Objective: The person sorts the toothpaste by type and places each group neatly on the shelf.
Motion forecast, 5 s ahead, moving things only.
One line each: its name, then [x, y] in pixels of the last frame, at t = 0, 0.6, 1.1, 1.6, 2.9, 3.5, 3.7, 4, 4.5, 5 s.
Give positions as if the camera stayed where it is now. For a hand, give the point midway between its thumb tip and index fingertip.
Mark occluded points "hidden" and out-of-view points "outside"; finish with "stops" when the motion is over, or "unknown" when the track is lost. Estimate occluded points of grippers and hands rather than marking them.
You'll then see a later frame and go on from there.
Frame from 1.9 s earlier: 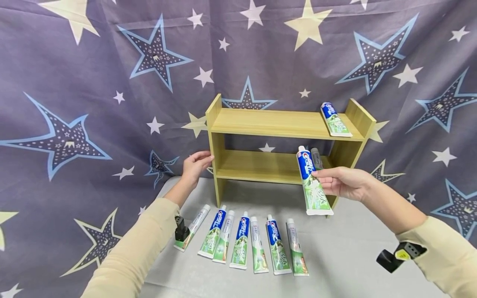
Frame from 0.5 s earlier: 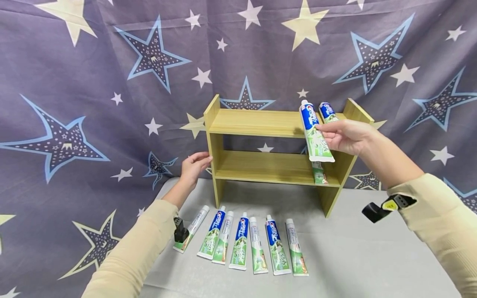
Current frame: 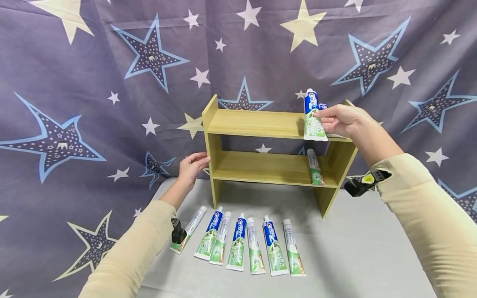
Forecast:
right hand: [306, 115] [306, 116] [305, 116] [304, 116] [310, 150] [291, 200] [289, 210] [291, 220] [292, 239] [290, 242]

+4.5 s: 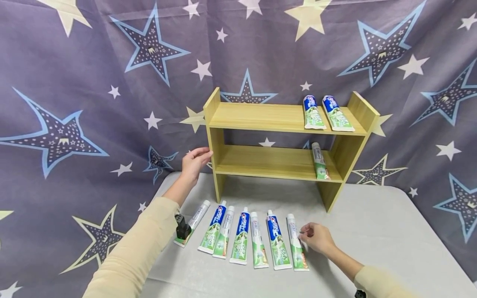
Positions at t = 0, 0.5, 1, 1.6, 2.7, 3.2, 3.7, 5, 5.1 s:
slim white and green toothpaste tube: [297, 243] [297, 243] [294, 243] [294, 244] [301, 227] [301, 213] [302, 203] [301, 186] [302, 184]
right hand: [296, 234] [293, 238] [288, 238] [288, 240] [295, 223] [294, 209] [295, 199] [294, 183] [295, 181]

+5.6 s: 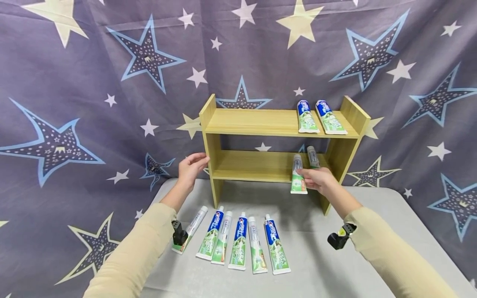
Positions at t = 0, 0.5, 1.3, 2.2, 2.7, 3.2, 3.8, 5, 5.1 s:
slim white and green toothpaste tube: [298, 175] [298, 168] [297, 166] stops
right hand: [294, 173] [297, 167] [294, 164] [296, 162] [300, 169] [291, 193] [278, 231] [271, 241] [271, 241]

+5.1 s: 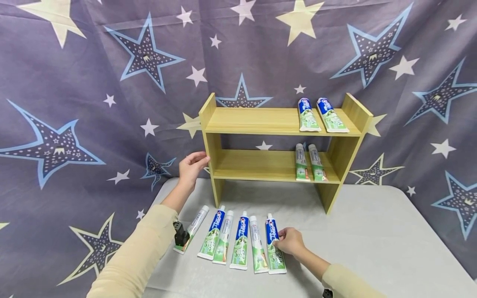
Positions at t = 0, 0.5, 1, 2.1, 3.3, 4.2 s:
blue and green Crest toothpaste tube: [274, 245] [272, 245] [271, 245] [274, 239] [276, 218] [283, 184]
right hand: [272, 240] [269, 241] [267, 239] [269, 232] [270, 208] [277, 176]

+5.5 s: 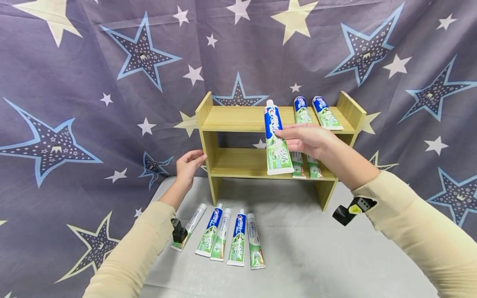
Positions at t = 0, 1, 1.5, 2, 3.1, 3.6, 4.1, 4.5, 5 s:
blue and green Crest toothpaste tube: [277, 140] [280, 105] [278, 109] [277, 113] stops
left hand: [201, 154] [201, 154] [201, 154] [202, 154] [201, 154] [200, 155] [198, 173] [205, 191] [218, 204]
right hand: [273, 131] [277, 100] [283, 104] [283, 105] [295, 105] [316, 131] [332, 158] [341, 167] [339, 162]

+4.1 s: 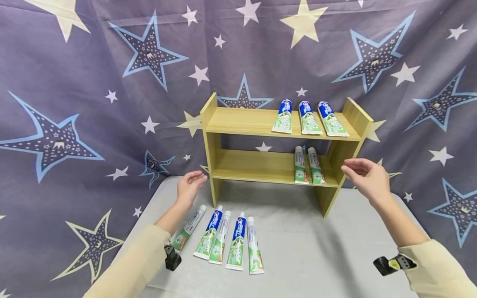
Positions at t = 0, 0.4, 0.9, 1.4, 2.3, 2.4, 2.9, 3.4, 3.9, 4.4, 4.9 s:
slim white and green toothpaste tube: [253, 245] [253, 245] [253, 245] [253, 245] [256, 245] [256, 246] [258, 245] [260, 246] [265, 246] [265, 242] [268, 237]
left hand: [200, 175] [207, 193] [220, 206] [236, 220] [251, 235] [251, 235] [253, 236] [255, 240] [259, 239] [261, 238] [266, 231]
right hand: [338, 164] [346, 173] [345, 169] stops

